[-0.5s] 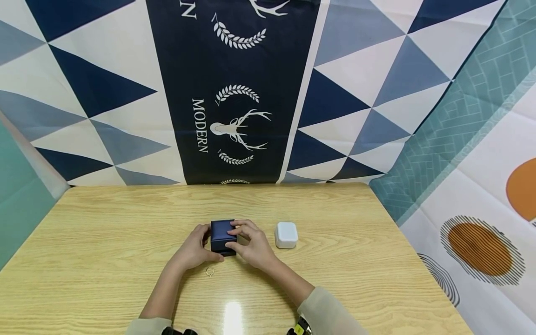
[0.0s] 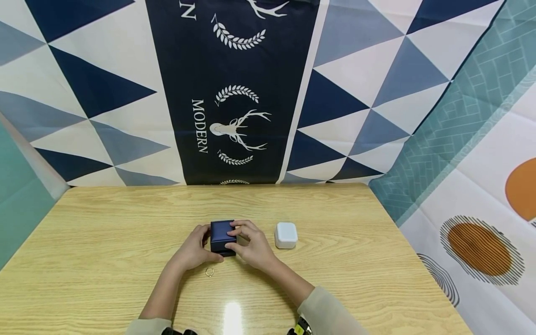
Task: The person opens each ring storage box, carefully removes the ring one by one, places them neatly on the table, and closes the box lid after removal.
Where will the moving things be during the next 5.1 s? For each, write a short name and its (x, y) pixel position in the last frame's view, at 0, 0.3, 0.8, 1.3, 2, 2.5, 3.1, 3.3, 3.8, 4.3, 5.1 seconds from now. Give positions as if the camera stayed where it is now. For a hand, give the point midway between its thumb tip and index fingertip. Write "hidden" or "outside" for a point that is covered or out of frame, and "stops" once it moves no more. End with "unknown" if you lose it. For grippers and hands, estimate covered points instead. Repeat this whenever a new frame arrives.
left hand: (227, 241) (227, 242) (227, 241) (227, 242) (227, 241) (227, 241) (227, 241) (227, 241) (227, 242) (228, 240) (230, 231)
right hand: (236, 241) (236, 241) (237, 242) (236, 242) (236, 243) (236, 243) (236, 245) (236, 246) (236, 246) (240, 238) (251, 230)

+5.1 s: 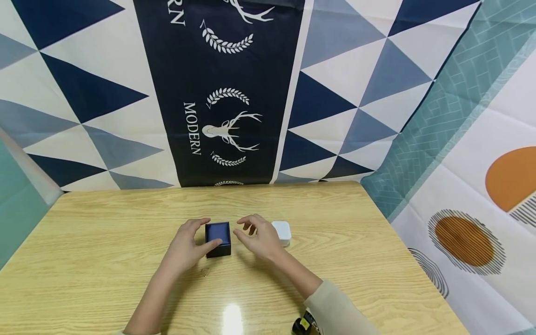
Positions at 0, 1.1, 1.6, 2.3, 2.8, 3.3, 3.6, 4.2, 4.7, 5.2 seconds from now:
left hand: (224, 230) (255, 229) (270, 231) (279, 233) (281, 234) (283, 235) (284, 233) (287, 231) stops
right hand: (244, 228) (274, 218) (288, 220) (293, 223) (294, 227) (295, 228) (295, 229) (293, 231) stops

